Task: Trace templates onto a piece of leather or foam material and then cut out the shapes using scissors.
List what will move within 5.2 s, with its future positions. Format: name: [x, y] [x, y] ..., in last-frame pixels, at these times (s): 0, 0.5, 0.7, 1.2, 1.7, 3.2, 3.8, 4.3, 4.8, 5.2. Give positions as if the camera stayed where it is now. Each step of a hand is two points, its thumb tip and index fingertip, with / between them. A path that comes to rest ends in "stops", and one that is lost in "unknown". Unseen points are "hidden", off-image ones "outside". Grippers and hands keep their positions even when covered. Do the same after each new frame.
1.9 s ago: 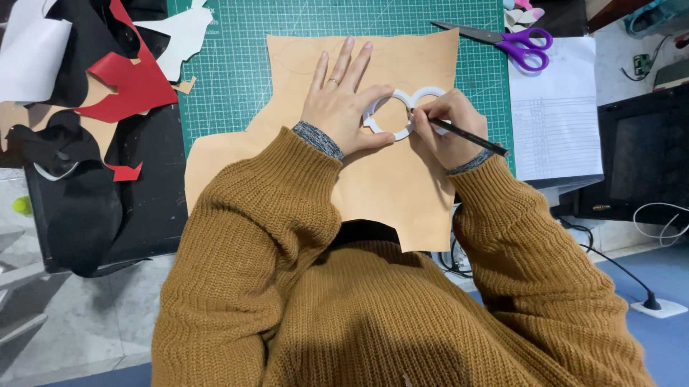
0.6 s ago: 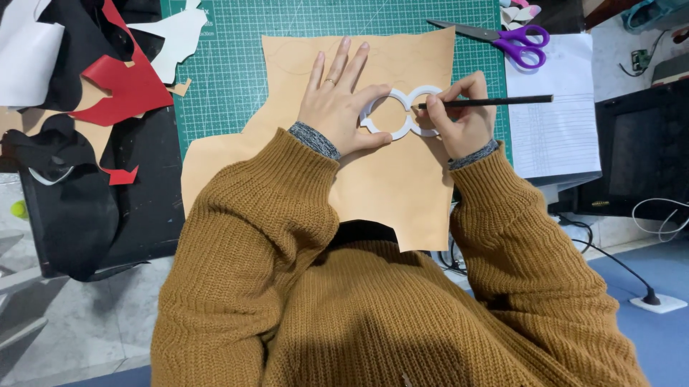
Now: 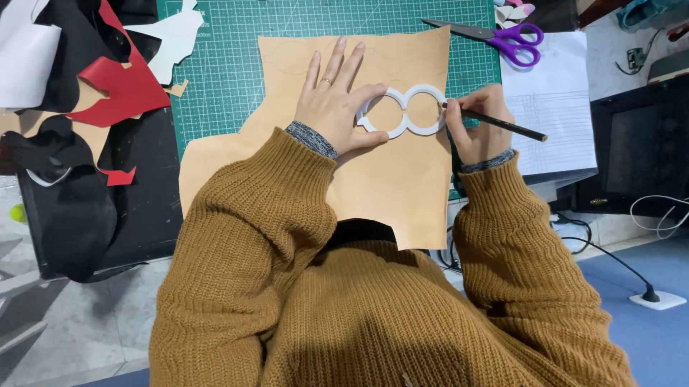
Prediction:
white double-ring template: [404, 111] [402, 112] [398, 109] [390, 105] [399, 114] stops
black pencil: [494, 121] [512, 104] [454, 94] [434, 100] [439, 85] [480, 106] [473, 97] [481, 56] [482, 57] [470, 101]
right hand: [453, 100]/[469, 104] [459, 87]/[483, 86] [400, 102]/[422, 95] [385, 109]/[404, 102] [392, 114]/[410, 105] [427, 107]/[449, 104] [431, 112]/[448, 106] [444, 93]/[460, 81] [445, 90]/[462, 80] [480, 78]/[465, 77]

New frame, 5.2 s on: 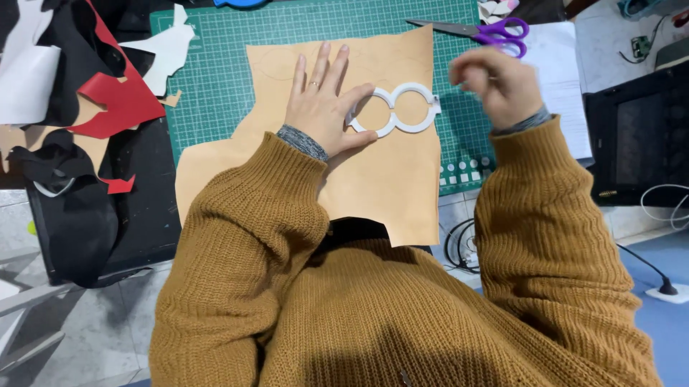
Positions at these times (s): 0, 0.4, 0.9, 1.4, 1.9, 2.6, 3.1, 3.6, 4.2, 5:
white double-ring template: [392, 109] [392, 105] [371, 125] [394, 136] stops
black pencil: [464, 93] [455, 133] [445, 135] [464, 149] stops
left hand: [375, 134]/[371, 85] [388, 252]/[409, 182] [384, 214]/[398, 168] [384, 158]/[360, 112] [387, 157]/[357, 113] [387, 149]/[359, 109] [390, 158]/[360, 118] [394, 158]/[368, 113] stops
right hand: [471, 68]/[456, 68] [441, 110]/[442, 89] [418, 128]/[427, 105] [439, 141]/[442, 122] [443, 140]/[443, 123] stops

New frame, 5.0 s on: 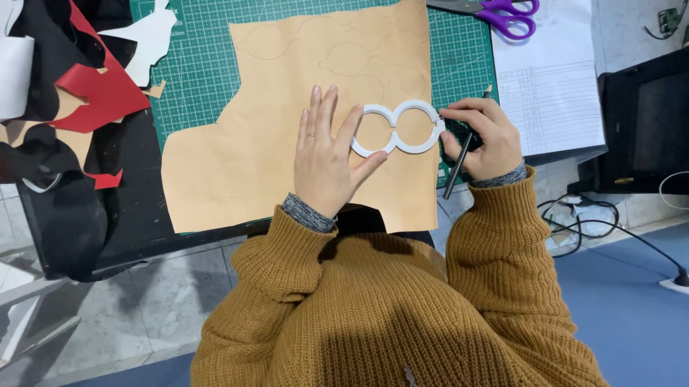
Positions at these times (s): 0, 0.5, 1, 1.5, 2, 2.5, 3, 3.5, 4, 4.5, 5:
black pencil: [466, 143] [468, 144] [508, 143] [446, 98] [428, 105] [427, 105] [436, 106] [446, 151] [480, 124] [475, 116] [484, 102]
right hand: [440, 129]/[443, 111] [441, 130]/[444, 113] [491, 112]/[465, 89] [393, 118]/[407, 104] [373, 124]/[388, 116] [372, 124]/[388, 118] [384, 112]/[402, 106] [402, 129]/[414, 142] [428, 115]/[442, 119] [425, 113]/[439, 115] [436, 99]/[450, 101]

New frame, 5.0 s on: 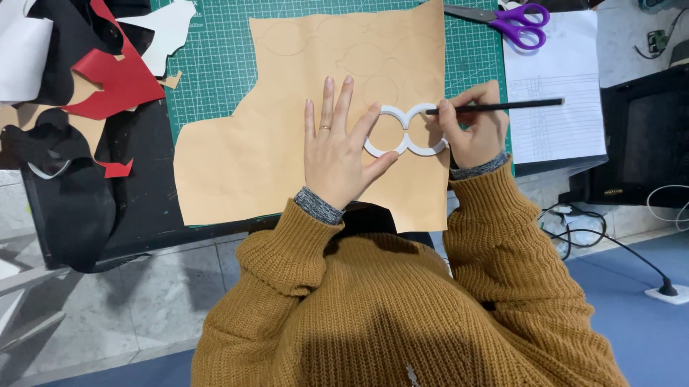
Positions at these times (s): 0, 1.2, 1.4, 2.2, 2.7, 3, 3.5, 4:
black pencil: [493, 106] [438, 118] [437, 118] [445, 76] [450, 67] [484, 76] [483, 122] [491, 99]
right hand: [446, 101]/[459, 104] [392, 126]/[408, 121] [389, 128]/[406, 122] [410, 117]/[424, 106] [412, 107]/[425, 98] [434, 96]/[452, 89] [432, 122]/[451, 119] [443, 124]/[457, 119]

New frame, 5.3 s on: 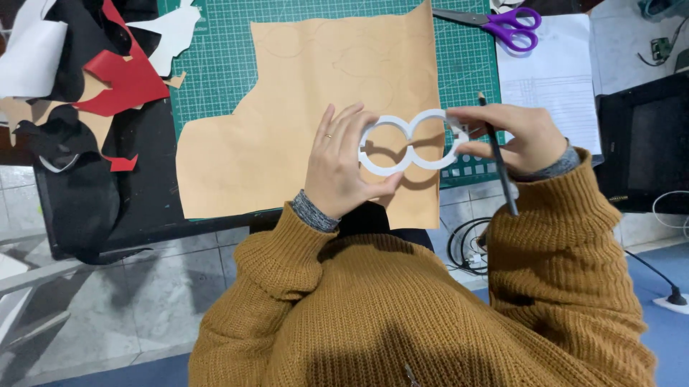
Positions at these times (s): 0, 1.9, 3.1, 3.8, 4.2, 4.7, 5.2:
white double-ring template: [410, 142] outside stops
black pencil: [497, 154] [615, 115] [551, 41] [504, 88] [494, 95] [491, 97] [503, 97]
tan leather sheet: [331, 124] [331, 124] [362, 138] [364, 116] stops
left hand: [401, 168]/[375, 117] [133, 345]/[133, 333] [383, 118]/[392, 77] [381, 115]/[384, 61] [380, 114]/[387, 61] stops
right hand: [460, 157]/[452, 111] [588, 67]/[569, 52] [439, 35]/[446, 5] [441, 65]/[459, 72] [435, 67]/[452, 75] [440, 66]/[455, 76] [449, 71]/[465, 79]

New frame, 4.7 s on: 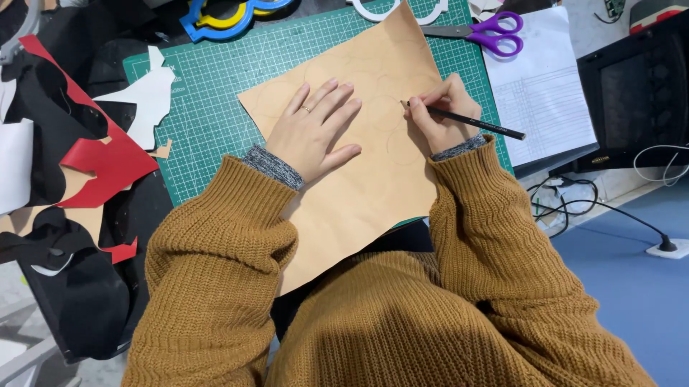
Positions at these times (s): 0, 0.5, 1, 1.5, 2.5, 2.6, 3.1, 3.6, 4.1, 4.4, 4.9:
black pencil: [464, 119] [476, 118] [469, 122] [491, 105] [486, 162] [488, 161] [492, 166] [489, 168] [511, 115] [505, 104] [496, 107]
right hand: [411, 98]/[427, 104] [420, 100]/[437, 105] [413, 102]/[429, 109] [433, 95]/[449, 95] [434, 136]/[451, 143] [436, 134]/[453, 141] [439, 140]/[456, 148] [439, 139]/[456, 148] [453, 98]/[468, 99] [455, 79]/[475, 85] [448, 82]/[468, 88]

